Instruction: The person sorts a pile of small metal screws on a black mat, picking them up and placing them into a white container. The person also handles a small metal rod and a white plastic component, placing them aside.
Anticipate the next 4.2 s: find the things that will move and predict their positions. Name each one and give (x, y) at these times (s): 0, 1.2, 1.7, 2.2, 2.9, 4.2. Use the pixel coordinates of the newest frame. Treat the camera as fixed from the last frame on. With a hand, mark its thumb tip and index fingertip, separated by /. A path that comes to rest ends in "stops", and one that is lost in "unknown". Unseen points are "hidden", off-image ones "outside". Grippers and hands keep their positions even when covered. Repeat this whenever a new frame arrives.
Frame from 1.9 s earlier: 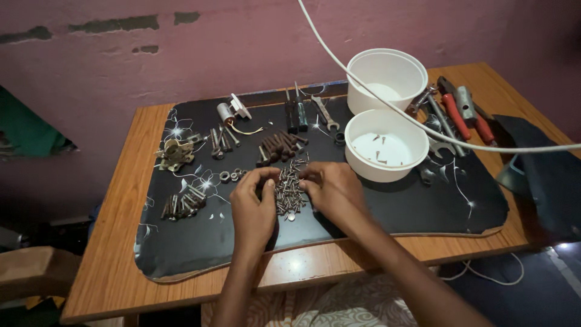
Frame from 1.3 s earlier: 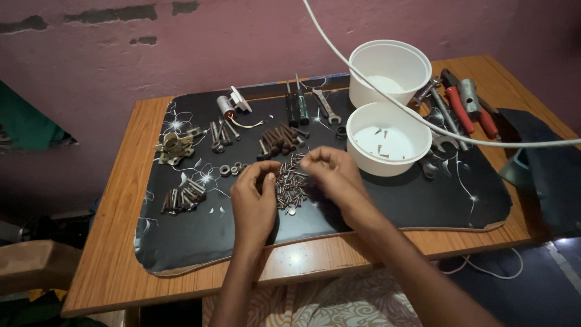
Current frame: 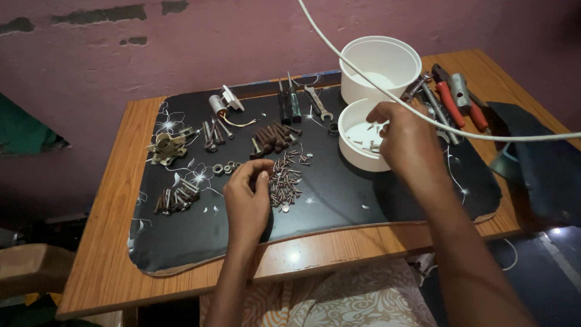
small metal rod: hidden hidden (297, 159) (195, 174) (185, 190) (193, 185)
left hand: (263, 172)/(269, 164) (263, 171)/(266, 163) (262, 170)/(267, 163) (254, 168)/(262, 154) (264, 171)/(263, 161) (266, 167)/(267, 152)
right hand: (390, 138)/(372, 121) (292, 170)/(295, 165) (298, 163)/(292, 153) (189, 177)/(182, 167) (178, 181)/(164, 180) (315, 160)/(303, 141)

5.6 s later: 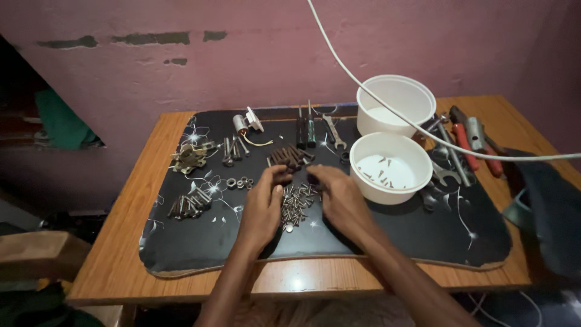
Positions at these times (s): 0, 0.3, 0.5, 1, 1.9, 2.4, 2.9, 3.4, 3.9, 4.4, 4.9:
left hand: (280, 184)/(284, 167) (275, 185)/(283, 169) (267, 186)/(274, 170) (284, 196)/(285, 182) (157, 199)/(179, 203) (205, 189)/(211, 175) (267, 181)/(273, 168) (266, 182)/(270, 168) (265, 183)/(269, 171) (268, 186)/(271, 171) (269, 186)/(270, 172)
right hand: (327, 187)/(311, 168) (321, 196)/(300, 178) (311, 192)/(305, 178) (308, 195)/(307, 187) (311, 183)/(308, 174) (311, 182)/(308, 177) (310, 188)/(299, 181) (301, 183)/(300, 177) (306, 173)/(304, 175) (305, 203)/(305, 192) (303, 187)/(308, 183)

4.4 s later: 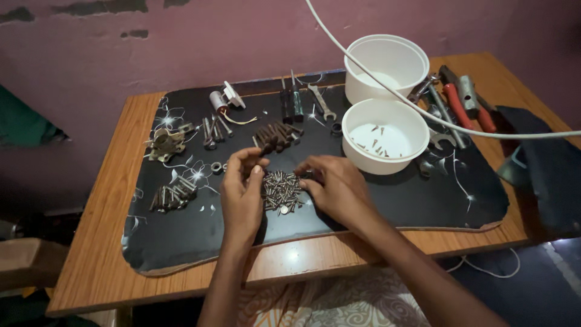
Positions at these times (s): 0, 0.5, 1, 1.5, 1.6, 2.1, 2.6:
right hand: (300, 183)/(299, 171) (297, 167)/(301, 162) (286, 182)/(288, 170) (289, 177)/(291, 168) (284, 180)/(284, 168) (308, 143)/(307, 152) (284, 167)/(288, 160)

